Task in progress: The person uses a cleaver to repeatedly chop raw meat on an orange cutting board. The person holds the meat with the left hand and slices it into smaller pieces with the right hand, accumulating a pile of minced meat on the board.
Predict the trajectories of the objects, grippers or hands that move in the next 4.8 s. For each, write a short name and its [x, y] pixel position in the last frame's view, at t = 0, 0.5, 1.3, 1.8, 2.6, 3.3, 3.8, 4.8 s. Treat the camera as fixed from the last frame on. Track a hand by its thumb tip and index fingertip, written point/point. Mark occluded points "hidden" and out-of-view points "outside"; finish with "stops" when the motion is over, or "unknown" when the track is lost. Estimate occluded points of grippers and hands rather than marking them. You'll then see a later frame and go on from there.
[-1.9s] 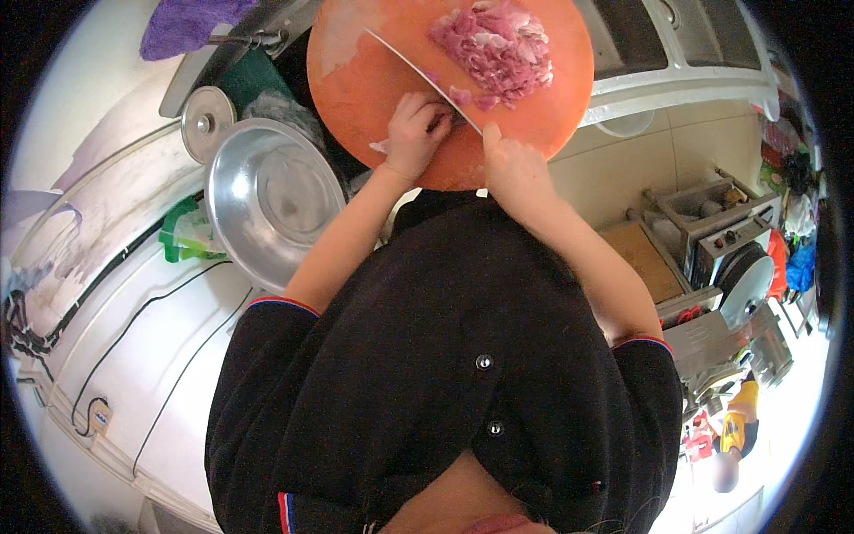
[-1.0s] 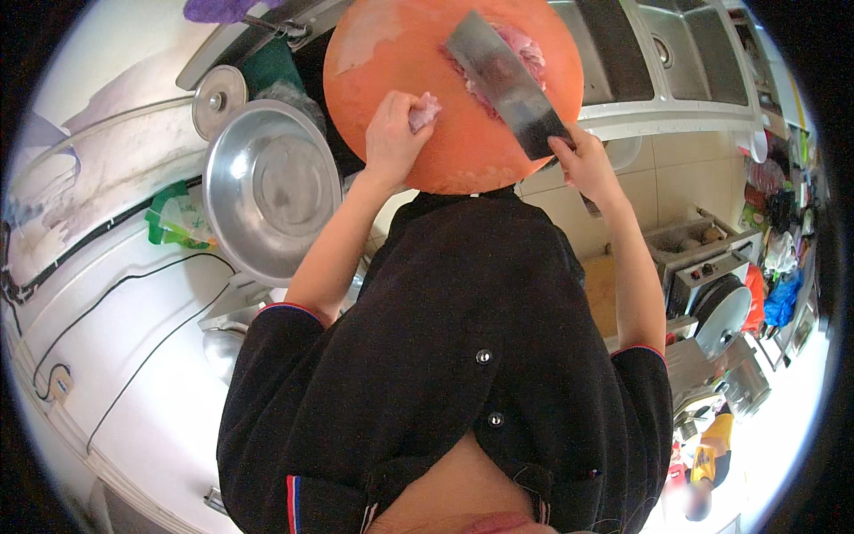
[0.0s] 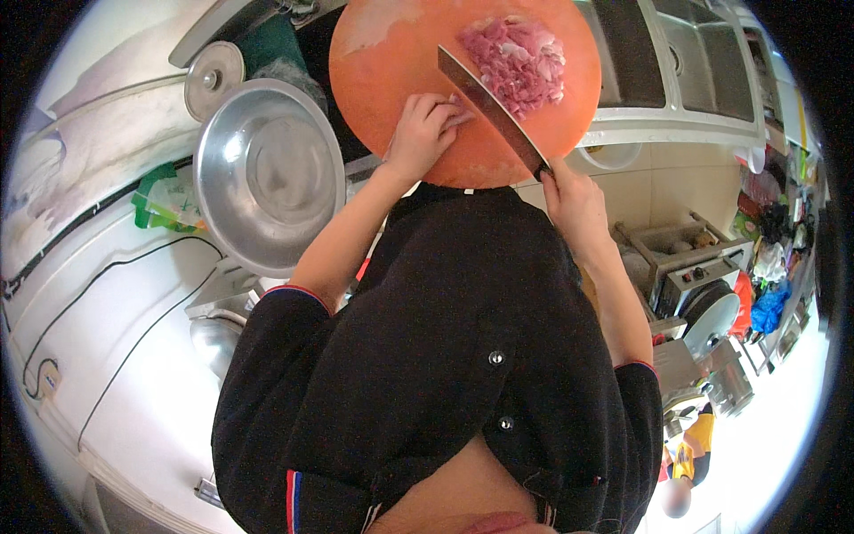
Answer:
steel cleaver: [495, 113] [502, 106] [482, 111] [467, 101] [498, 101] [488, 122] [499, 135] [473, 111]
strip of raw meat: [452, 115] [474, 103] [468, 106] [465, 109] [472, 105] [465, 110] [470, 109] [462, 112]
left hand: [455, 129]/[459, 108] [477, 121]/[482, 110] [472, 122]/[477, 108] [471, 121]/[473, 108] [474, 122]/[478, 110] [469, 122]/[469, 109] stops
right hand: [545, 174]/[554, 173] [555, 174]/[560, 172] [542, 194]/[542, 182] [531, 186]/[530, 174] [550, 182]/[555, 172] [549, 197]/[545, 183] [549, 211]/[550, 197] [544, 194]/[540, 178]

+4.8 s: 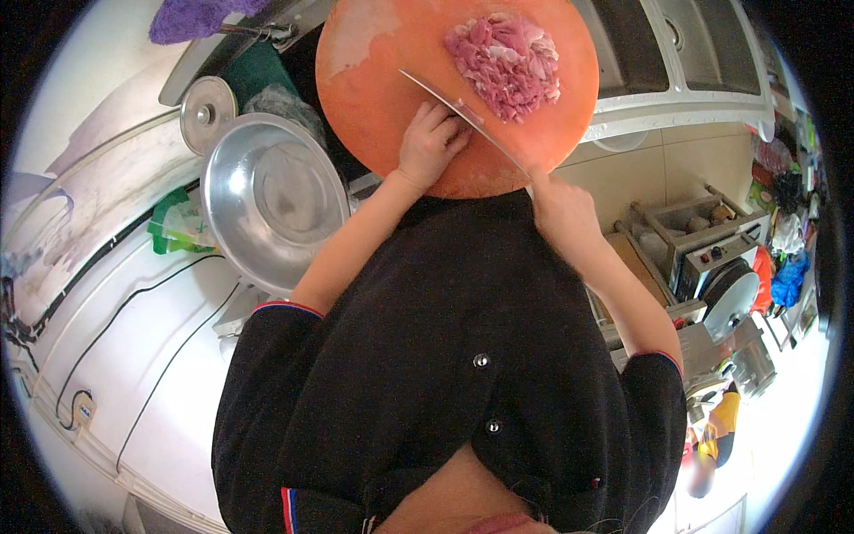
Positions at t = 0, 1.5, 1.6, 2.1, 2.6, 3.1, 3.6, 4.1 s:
steel cleaver: [468, 119] [454, 104] [447, 106] [467, 90] [489, 135] [479, 131] [515, 104] [465, 119]
right hand: [548, 197]/[543, 182] [535, 181]/[527, 161] [532, 179]/[525, 162] [534, 148]/[536, 136] [557, 207]/[558, 198] [549, 200]/[544, 187] [570, 171]/[573, 164] [538, 184]/[539, 178]

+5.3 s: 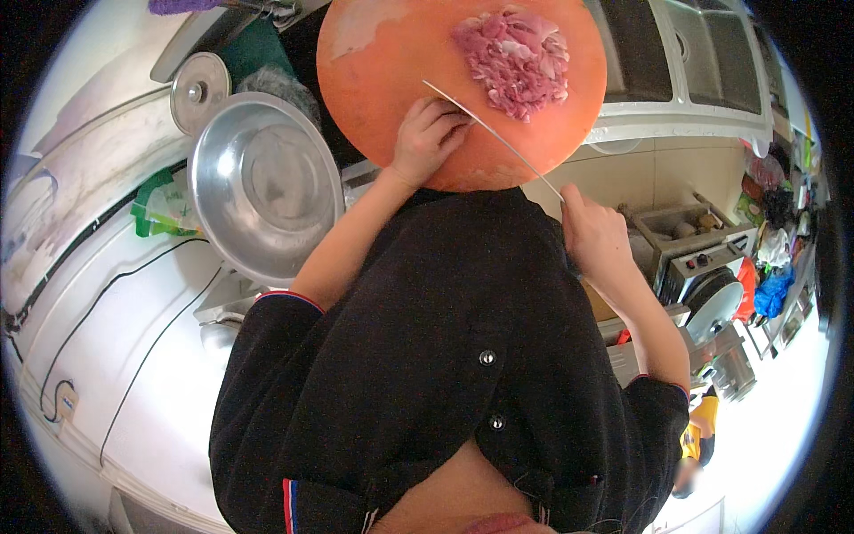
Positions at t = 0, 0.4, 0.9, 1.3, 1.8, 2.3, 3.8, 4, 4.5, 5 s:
steel cleaver: [496, 135] [446, 104] [459, 88] [482, 121] [473, 117] [500, 80] [491, 84] [468, 116] [428, 99] [428, 88]
right hand: [568, 209]/[568, 199] [534, 175]/[530, 165] [535, 145]/[537, 135] [561, 192]/[561, 182] [547, 188]/[546, 177] [552, 143]/[554, 134] [553, 151]/[558, 145] [551, 184]/[553, 175] [522, 160]/[519, 151] [515, 145]/[512, 133]

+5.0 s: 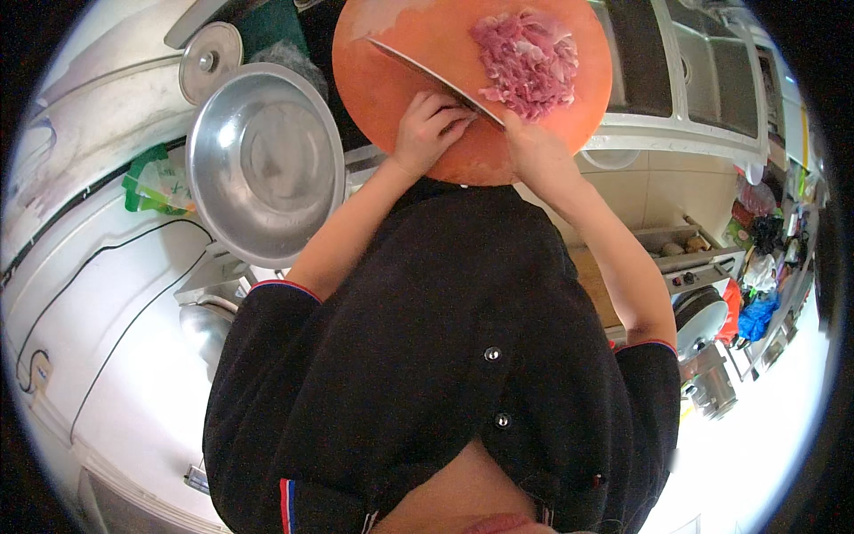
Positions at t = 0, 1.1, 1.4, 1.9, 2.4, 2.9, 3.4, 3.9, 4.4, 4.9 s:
steel cleaver: [440, 80] [476, 87] [495, 91] [499, 127] [484, 105] [448, 96] [440, 94] [482, 115] [449, 105] [468, 120]
right hand: [519, 144]/[517, 131] [538, 161]/[541, 152] [542, 164]/[549, 160] [542, 200]/[549, 189] [552, 176]/[556, 169] [529, 168]/[524, 155] [522, 159]/[519, 146] [557, 183]/[560, 175] [536, 170]/[531, 162] [542, 187]/[542, 176]

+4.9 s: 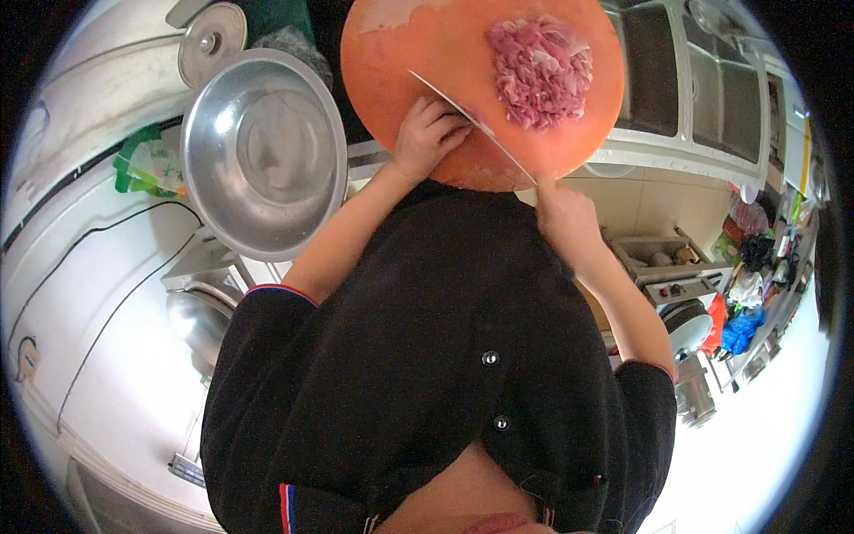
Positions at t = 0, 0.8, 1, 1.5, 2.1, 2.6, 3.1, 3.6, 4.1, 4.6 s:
steel cleaver: [476, 123] [486, 119] [481, 120] [460, 109] [483, 109] [432, 89] [494, 101] [483, 127] [432, 82] [476, 123]
right hand: [545, 197]/[545, 187] [554, 194]/[559, 186] [545, 193]/[547, 184] [530, 181]/[531, 170] [550, 180]/[553, 170] [514, 157]/[513, 145] [541, 174]/[548, 167] [548, 204]/[551, 196] [507, 149]/[509, 141] [544, 194]/[550, 189]

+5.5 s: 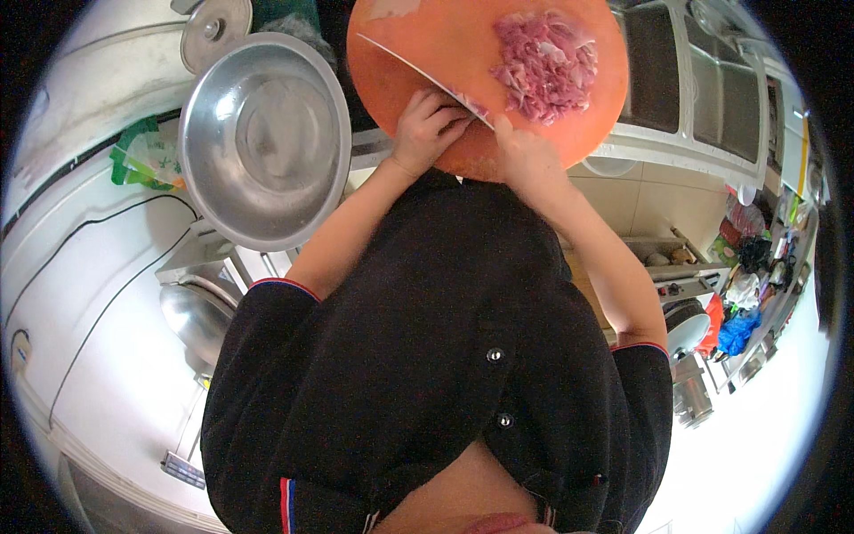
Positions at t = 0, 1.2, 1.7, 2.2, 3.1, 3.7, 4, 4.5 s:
steel cleaver: [431, 79] [448, 95] [512, 75] [474, 115] [500, 74] [433, 84] [458, 105] [479, 89]
right hand: [510, 144]/[507, 133] [517, 164]/[513, 148] [556, 150]/[563, 143] [540, 185]/[542, 178] [546, 146]/[549, 131] [511, 158]/[513, 151] [520, 172]/[524, 164] [538, 161]/[544, 153]

